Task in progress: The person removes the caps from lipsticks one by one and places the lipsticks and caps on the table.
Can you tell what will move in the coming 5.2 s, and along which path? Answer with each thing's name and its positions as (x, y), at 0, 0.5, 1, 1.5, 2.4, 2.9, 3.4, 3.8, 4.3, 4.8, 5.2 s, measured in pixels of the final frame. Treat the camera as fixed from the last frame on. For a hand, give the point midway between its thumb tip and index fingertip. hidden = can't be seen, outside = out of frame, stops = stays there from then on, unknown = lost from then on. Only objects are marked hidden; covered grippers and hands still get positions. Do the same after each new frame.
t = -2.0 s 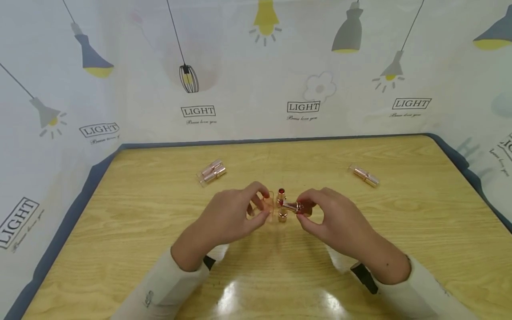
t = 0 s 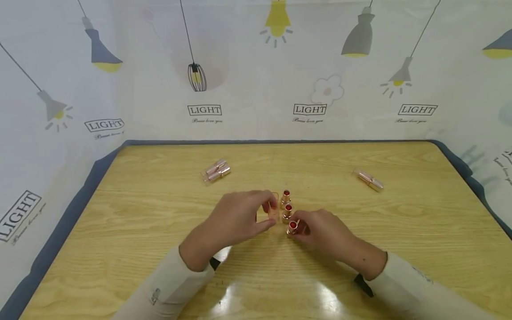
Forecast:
clear pink lipstick cap: (272, 213) (271, 218) (272, 221) (273, 226) (272, 230) (272, 230) (272, 230) (272, 234) stops
left hand: (275, 213) (272, 220) (273, 223) (273, 226) (273, 229) (274, 229) (274, 228) (278, 229) (278, 223) (276, 218) (274, 216)
right hand: (291, 229) (291, 230) (290, 229) (289, 229) (291, 230) (291, 231) (314, 216) (351, 185) (361, 180) (364, 182) (357, 184)

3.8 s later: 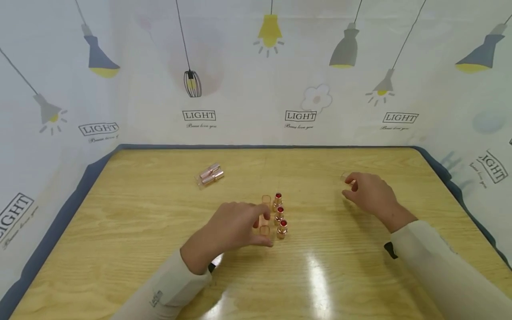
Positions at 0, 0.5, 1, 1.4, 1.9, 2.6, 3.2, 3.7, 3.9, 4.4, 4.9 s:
rose-gold lipstick tube: (356, 183) (355, 183) (355, 182) (352, 184) (321, 191) (284, 213) (282, 213) (281, 211) (282, 212) (282, 212) (286, 212)
clear pink lipstick cap: (345, 176) (348, 179) (347, 179) (345, 181) (311, 187) (273, 210) (269, 211) stops
left hand: (270, 230) (270, 224) (268, 219) (266, 217) (265, 208) (272, 205) (270, 211) (269, 210) stops
right hand: (340, 188) (349, 183) (352, 185) (346, 187) (318, 194) (283, 215) (280, 215) (284, 215) stops

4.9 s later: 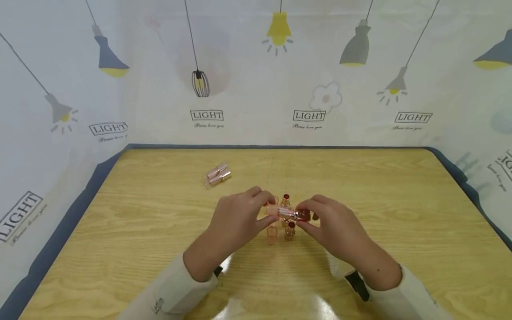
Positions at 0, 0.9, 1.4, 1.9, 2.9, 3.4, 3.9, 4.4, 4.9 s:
rose-gold lipstick tube: (295, 213) (312, 215) (305, 232) (302, 239) (295, 244) stops
clear pink lipstick cap: (277, 211) (274, 209) (276, 208) (275, 208) (278, 210) (280, 214) (284, 214) (285, 218) (281, 236)
left hand: (275, 209) (273, 207) (273, 207) (273, 207) (275, 208) (278, 213) (283, 212) (288, 215) (286, 232)
right hand: (296, 216) (312, 220) (305, 236) (297, 241) (291, 245) stops

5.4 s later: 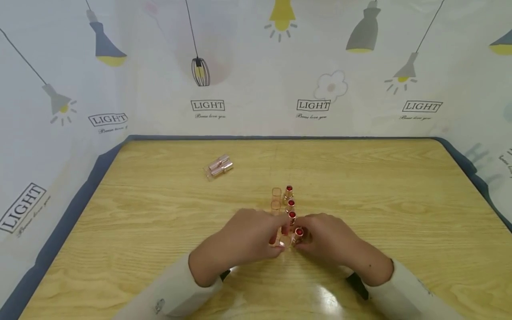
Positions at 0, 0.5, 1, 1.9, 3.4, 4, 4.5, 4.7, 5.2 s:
rose-gold lipstick tube: (224, 169) (224, 169) (224, 169) (224, 169) (224, 169) (225, 171) (223, 175) (222, 176) (240, 176)
clear pink lipstick cap: (214, 174) (214, 174) (214, 174) (214, 174) hidden hidden hidden hidden (233, 180)
left hand: (283, 238) (282, 237) (283, 236) (286, 237) (229, 169) (227, 168) (221, 172) (223, 176) (241, 177)
right hand: (293, 237) (296, 237) (296, 237) (295, 238) (295, 237) (295, 237) (298, 237) (299, 239) (305, 221)

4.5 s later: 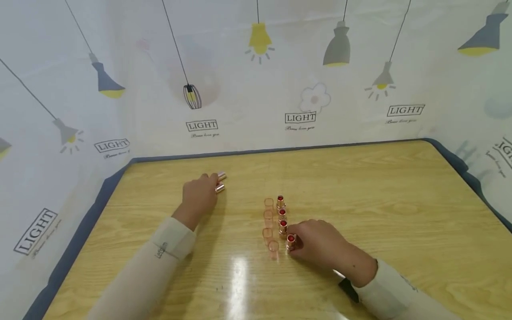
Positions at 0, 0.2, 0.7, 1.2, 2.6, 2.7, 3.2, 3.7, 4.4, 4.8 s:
rose-gold lipstick tube: (219, 188) (219, 189) (233, 187) (259, 194) (274, 203) (274, 202) (276, 204) stops
clear pink lipstick cap: hidden hidden (225, 191) (249, 197) (260, 202) (260, 202) (262, 204) stops
left hand: (217, 185) (219, 188) (233, 188) (259, 194) (269, 202) (268, 202) (270, 205) stops
right hand: (290, 243) (291, 245) (295, 227) (284, 200) (279, 204) (279, 203) (277, 204) (277, 206) (277, 210) (277, 210)

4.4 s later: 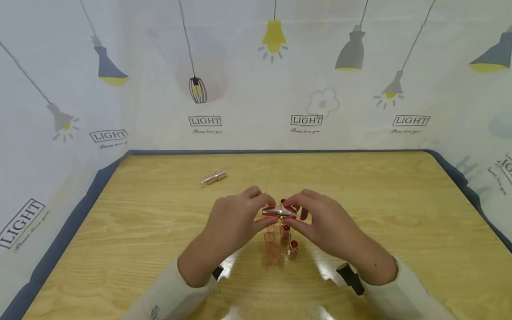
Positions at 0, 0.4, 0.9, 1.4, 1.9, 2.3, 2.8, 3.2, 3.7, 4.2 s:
rose-gold lipstick tube: (282, 212) (282, 212) (282, 213) (282, 213) (283, 212) (284, 212) (287, 203) (292, 197) (293, 194) (287, 193)
clear pink lipstick cap: (269, 212) (269, 212) (268, 213) (268, 213) (269, 212) (270, 211) (260, 205) stops
left hand: (275, 212) (275, 212) (275, 213) (275, 213) (273, 213) (272, 211) (264, 206) stops
right hand: (283, 215) (283, 215) (283, 216) (283, 216) (284, 216) (285, 214) (291, 206) (293, 203) (293, 198) (289, 199)

